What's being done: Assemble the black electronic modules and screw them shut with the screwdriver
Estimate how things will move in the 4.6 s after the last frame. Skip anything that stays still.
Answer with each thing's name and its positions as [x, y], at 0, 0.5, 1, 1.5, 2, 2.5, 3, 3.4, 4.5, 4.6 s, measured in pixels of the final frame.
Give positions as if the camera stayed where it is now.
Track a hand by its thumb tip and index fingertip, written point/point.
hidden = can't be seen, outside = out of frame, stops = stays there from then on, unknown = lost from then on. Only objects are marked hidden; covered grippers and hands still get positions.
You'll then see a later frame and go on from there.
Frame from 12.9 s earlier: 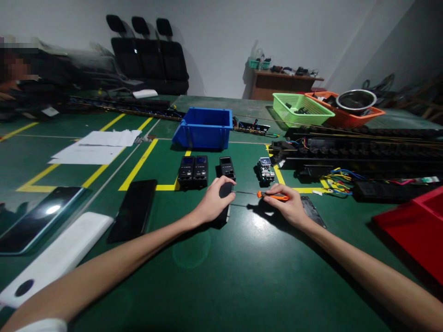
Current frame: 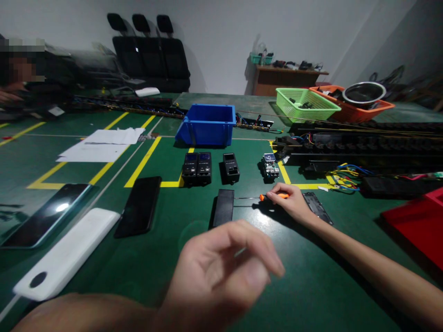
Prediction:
left hand: [264, 278]/[256, 287] [255, 205]/[261, 206] [259, 203]/[257, 201] [253, 193]/[255, 195] [254, 198]/[259, 194] [252, 195]/[259, 190] [233, 184]/[230, 184] [234, 184]/[235, 189] [229, 187]/[231, 186] [230, 195]/[227, 185]
right hand: [267, 194]/[271, 199] [267, 194]/[270, 198] [267, 194]/[271, 199] [267, 194]/[272, 199] [267, 194]/[271, 199] [267, 194]/[271, 199] [267, 194]/[271, 199] [265, 197]/[266, 198] [264, 203]/[266, 199] [264, 203]/[266, 200]

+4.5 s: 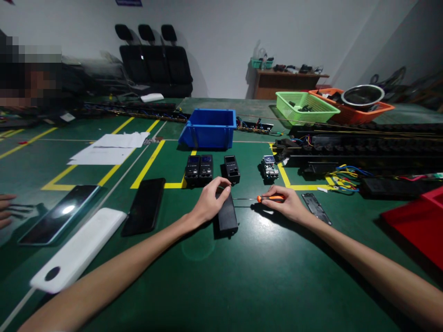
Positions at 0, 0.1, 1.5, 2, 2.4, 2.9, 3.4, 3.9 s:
left hand: [229, 188]/[231, 187] [230, 195]/[227, 186] [227, 205]/[233, 189] [235, 207]/[234, 190] [235, 209]/[236, 192] [235, 205]/[235, 191] stops
right hand: [263, 203]/[265, 200] [263, 203]/[265, 200] [265, 201]/[267, 200] [264, 206]/[267, 204] [265, 208]/[267, 206] [265, 197]/[266, 202] [271, 191]/[266, 192] [266, 200]/[269, 197]

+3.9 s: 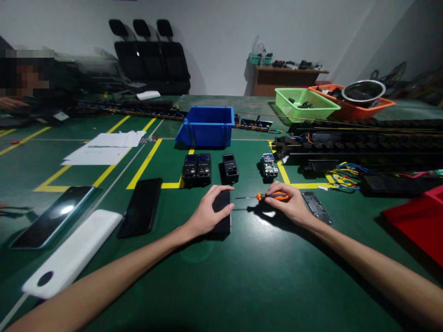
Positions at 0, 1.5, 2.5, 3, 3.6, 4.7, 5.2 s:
left hand: [233, 205]/[234, 191] [232, 204]/[233, 190] [232, 204]/[234, 191] [232, 203]/[233, 191] [232, 203]/[234, 191] [231, 202]/[232, 191] [226, 198]/[224, 189]
right hand: [266, 200]/[268, 196] [268, 193]/[267, 193] [269, 193]/[268, 193] [269, 193]/[267, 190] [270, 194]/[273, 188] [271, 192]/[274, 188] [265, 198]/[268, 195]

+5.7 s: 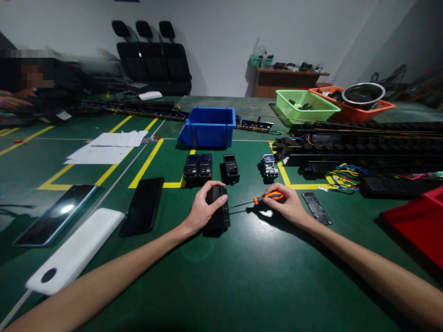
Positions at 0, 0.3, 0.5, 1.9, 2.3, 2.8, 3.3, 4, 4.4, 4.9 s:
long black electronic module: [218, 208] [218, 208] [217, 207] [219, 204] [217, 203] [216, 203] [215, 201] stops
left hand: [227, 196]/[224, 188] [226, 194]/[223, 187] [225, 194]/[222, 186] [233, 211]/[223, 177] [232, 208]/[221, 176] [232, 207]/[221, 177] [230, 202]/[220, 175] [229, 199]/[220, 175] stops
right hand: [264, 200]/[267, 196] [263, 199]/[266, 196] [263, 200]/[266, 198] [259, 212]/[255, 209] [265, 201]/[260, 199] [263, 203]/[260, 201] [265, 197]/[262, 200] [266, 197]/[260, 194] [265, 201]/[265, 197] [264, 200]/[264, 197]

